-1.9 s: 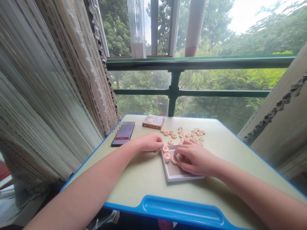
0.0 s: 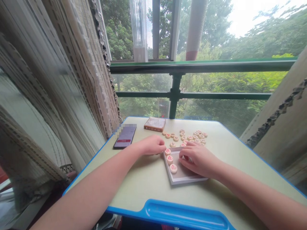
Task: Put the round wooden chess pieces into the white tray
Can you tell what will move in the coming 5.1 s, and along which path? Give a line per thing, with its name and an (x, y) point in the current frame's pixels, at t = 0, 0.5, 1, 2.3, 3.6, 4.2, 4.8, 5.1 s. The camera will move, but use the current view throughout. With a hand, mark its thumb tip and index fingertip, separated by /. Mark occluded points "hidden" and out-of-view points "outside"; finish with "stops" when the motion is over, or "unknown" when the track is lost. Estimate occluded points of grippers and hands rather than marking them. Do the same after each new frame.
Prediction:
right hand: (180, 157)/(182, 161) (180, 158)/(182, 161) (180, 158)/(182, 161) (189, 145)/(185, 144) (187, 144)/(181, 142) (194, 146)/(193, 149) (197, 144)/(191, 142) (196, 140)/(195, 144)

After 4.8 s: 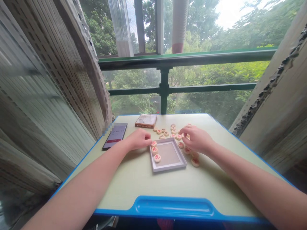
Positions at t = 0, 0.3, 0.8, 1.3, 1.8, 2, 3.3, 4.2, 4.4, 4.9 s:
round wooden chess piece with red character: hidden hidden hidden hidden hidden hidden (170, 152) (166, 158) (166, 159) (162, 160)
right hand: (185, 137)/(180, 136) (184, 133)/(183, 137) (188, 130)/(184, 128) (185, 137)/(188, 140) (180, 136)/(180, 136) (180, 137)/(180, 137) (171, 154)/(166, 153) (170, 159)/(164, 161) (169, 159)/(159, 160) (163, 160)/(164, 158)

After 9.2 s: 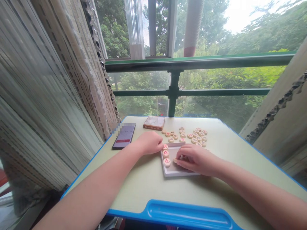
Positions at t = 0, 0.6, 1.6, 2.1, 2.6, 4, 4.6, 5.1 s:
round wooden chess piece with red character: (176, 162) (175, 161) (175, 164) (175, 166) (175, 166) (168, 161) stops
right hand: (177, 160)/(178, 162) (177, 160)/(178, 161) (177, 164)/(177, 163) (179, 166)/(176, 165) (179, 164)/(176, 165) (172, 162)/(169, 157) (172, 165)/(168, 161) (195, 132)/(191, 132)

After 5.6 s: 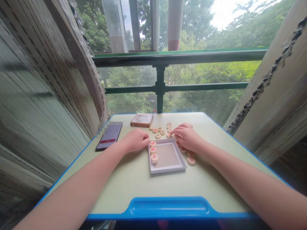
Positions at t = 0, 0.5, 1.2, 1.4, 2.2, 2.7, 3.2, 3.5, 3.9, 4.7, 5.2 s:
round wooden chess piece with red character: (169, 135) (169, 135) (169, 135) (170, 135) (174, 132) (166, 150) (164, 159) (163, 160) (162, 161) stops
right hand: (176, 134)/(170, 135) (180, 131)/(176, 132) (174, 135)/(166, 133) (174, 135)/(167, 135) (174, 131)/(172, 132) (167, 151)/(164, 150) (169, 155)/(164, 156) (169, 156)/(163, 158) (167, 158)/(163, 159) (161, 154)/(160, 153) (156, 162)/(156, 160)

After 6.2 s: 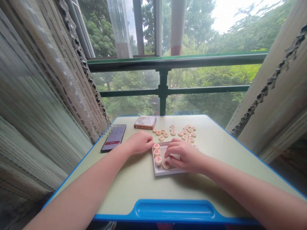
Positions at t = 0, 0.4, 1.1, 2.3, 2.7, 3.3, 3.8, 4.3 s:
round wooden chess piece with red character: (166, 165) (163, 168) (160, 168) stops
right hand: (169, 158)/(164, 160) (173, 162)/(164, 170) (172, 163)/(164, 171) (169, 159)/(159, 161) (179, 135)/(174, 136) (185, 133)/(180, 135) (183, 135)/(180, 136) (183, 135)/(180, 137)

